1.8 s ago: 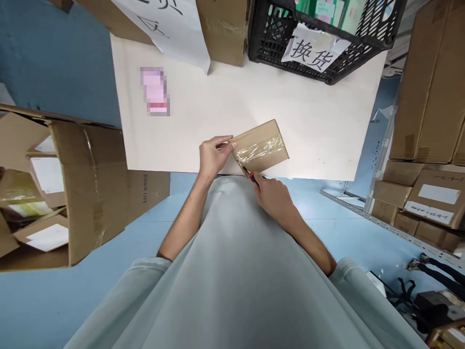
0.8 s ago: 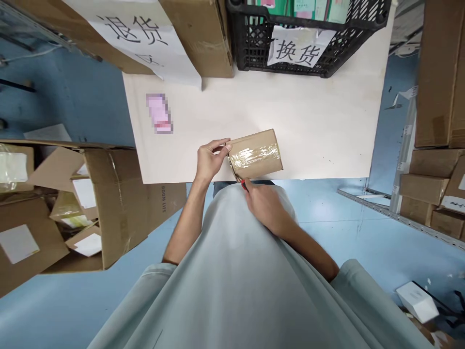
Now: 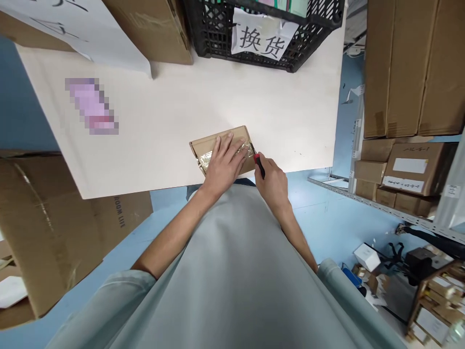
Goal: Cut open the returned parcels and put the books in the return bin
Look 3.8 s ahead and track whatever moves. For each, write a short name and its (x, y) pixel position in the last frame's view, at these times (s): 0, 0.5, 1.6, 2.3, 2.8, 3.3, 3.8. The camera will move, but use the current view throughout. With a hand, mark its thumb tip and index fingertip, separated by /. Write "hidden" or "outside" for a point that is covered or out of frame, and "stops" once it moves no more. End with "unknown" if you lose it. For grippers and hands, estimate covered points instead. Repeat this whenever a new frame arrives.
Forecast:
small taped cardboard box: (223, 153) (223, 152) (226, 154) (198, 164) (200, 163) (214, 154) (211, 153)
red and black utility knife: (259, 164) (254, 156) (260, 166) (256, 145) (243, 156) (250, 139) (203, 160)
left hand: (245, 158)/(252, 148) (245, 159)/(253, 148) (246, 160)/(252, 151) (190, 178)/(192, 158) (173, 181)/(164, 162) (189, 164)/(181, 147) (188, 165)/(186, 152)
right hand: (260, 166)/(257, 154) (255, 165)/(258, 151) (258, 177)/(263, 163) (253, 147)/(252, 149) (239, 151)/(241, 156) (246, 144)/(247, 137) (205, 163)/(202, 155)

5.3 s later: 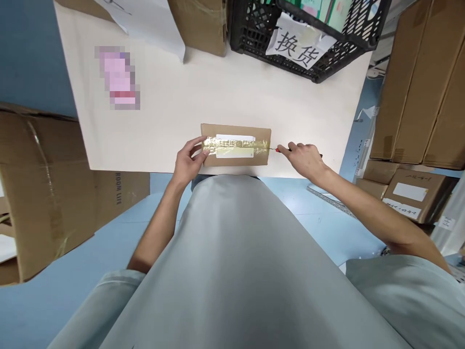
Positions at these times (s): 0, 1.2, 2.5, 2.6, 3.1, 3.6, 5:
small taped cardboard box: (236, 146) (217, 143) (235, 138) (235, 138) (235, 139) (235, 144) (231, 138)
red and black utility knife: (280, 149) (258, 150) (225, 158) (220, 157) (215, 152) hidden (265, 146)
left hand: (209, 151)/(206, 138) (181, 145)/(176, 134) (210, 126)/(211, 121) (210, 127)/(211, 121) (209, 128)/(212, 122) (208, 132)/(213, 128) (253, 144)/(259, 130)
right hand: (293, 152)/(279, 148) (258, 145)/(255, 148) (222, 161)/(226, 143) (215, 160)/(220, 145) (212, 156)/(219, 144) unknown

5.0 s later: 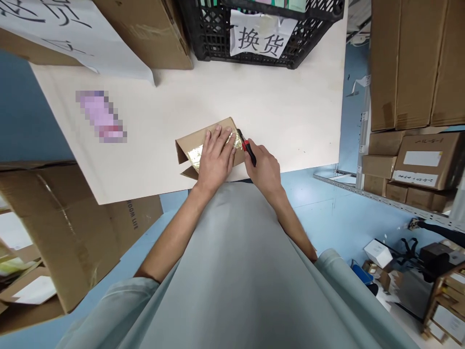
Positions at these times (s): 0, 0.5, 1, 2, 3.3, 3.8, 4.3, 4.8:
small taped cardboard box: (211, 149) (211, 150) (214, 152) (218, 156) (218, 152) (212, 150) (185, 163) (203, 149)
red and black utility knife: (248, 148) (247, 150) (248, 151) (254, 167) (276, 142) (275, 141) (276, 150) (276, 150)
left hand: (235, 150)/(238, 134) (236, 151)/(239, 134) (238, 150)/(242, 137) (239, 155)/(243, 141) (205, 174)/(168, 158) (200, 163)/(174, 148) (150, 179)/(139, 160) (169, 156)/(167, 142)
right hand: (249, 153)/(246, 139) (248, 153)/(246, 141) (248, 161)/(249, 148) (256, 176)/(258, 161) (274, 151)/(279, 140) (258, 145)/(262, 139) (229, 151)/(229, 152) (228, 151)/(238, 146)

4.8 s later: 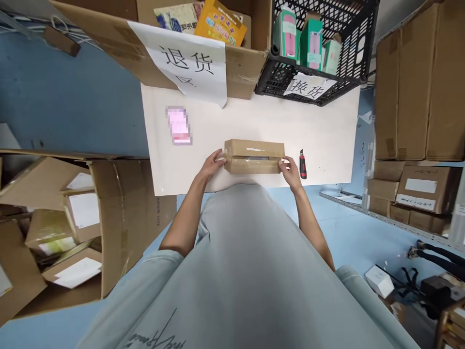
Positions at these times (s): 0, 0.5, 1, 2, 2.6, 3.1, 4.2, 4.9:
small taped cardboard box: (254, 157) (251, 156) (257, 156) (269, 161) (266, 163) (269, 161) (348, 195) (348, 195)
purple cartoon book: hidden hidden hidden hidden hidden hidden (285, 119) (287, 146)
white foam wrapping sheet: hidden (253, 157) (253, 157) (253, 157) (257, 159) (261, 160) (293, 132) (307, 150)
left hand: (227, 160)/(222, 149) (228, 162)/(229, 163) (230, 180)/(227, 158) (232, 177)/(227, 165) (244, 169)/(247, 160) (249, 165)/(247, 167) (280, 159)/(286, 150) (282, 153)/(270, 144)
right hand: (279, 160)/(280, 157) (282, 151)/(280, 151) (261, 147)/(267, 133) (279, 166)/(274, 159) (269, 181)/(269, 160) (267, 179)/(270, 156) (274, 153)/(275, 141) (310, 146)/(293, 144)

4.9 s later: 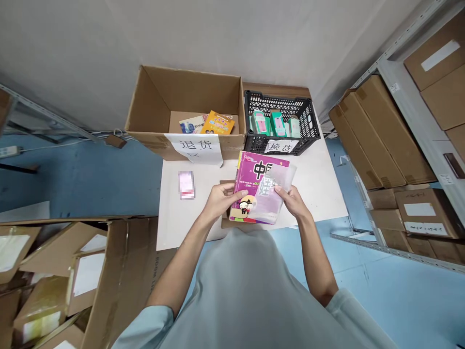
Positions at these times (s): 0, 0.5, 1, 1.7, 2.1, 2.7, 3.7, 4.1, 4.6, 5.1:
purple cartoon book: (260, 188) (193, 169) (209, 171) (240, 183) (252, 174) (259, 185) (249, 188) (248, 185) (249, 196) (249, 185)
white foam wrapping sheet: (273, 189) (261, 190) (255, 184) stops
left hand: (251, 193)/(248, 188) (192, 180)/(185, 178) (205, 184)/(199, 181) (234, 191)/(229, 185) (257, 197)/(250, 187) (243, 198)/(240, 190) (233, 191)/(229, 188) (236, 197)/(229, 186) (230, 189)/(227, 193) (232, 192)/(214, 193)
right hand: (275, 186)/(269, 186) (272, 193)/(263, 192) (237, 208)/(233, 203) (264, 188)/(263, 181) (239, 195)/(248, 179) (273, 183)/(268, 179) (265, 185)/(258, 178) (266, 184)/(259, 179) (267, 190)/(264, 185) (269, 188)/(272, 183)

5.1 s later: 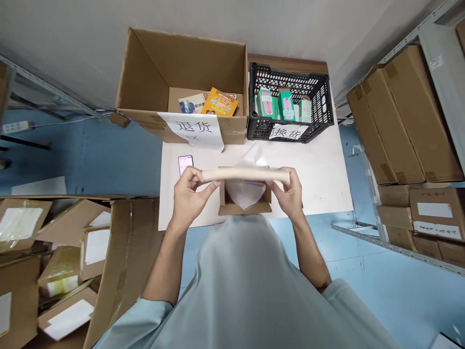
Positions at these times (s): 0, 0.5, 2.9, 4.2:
purple cartoon book: (245, 175) (249, 184) (205, 185) (231, 101)
left hand: (224, 183)/(206, 182) (227, 185)/(219, 182) (215, 184)/(214, 176) (248, 176)/(249, 156)
right hand: (267, 180)/(271, 174) (264, 184)/(266, 180) (217, 204)/(216, 202) (250, 157)/(258, 150)

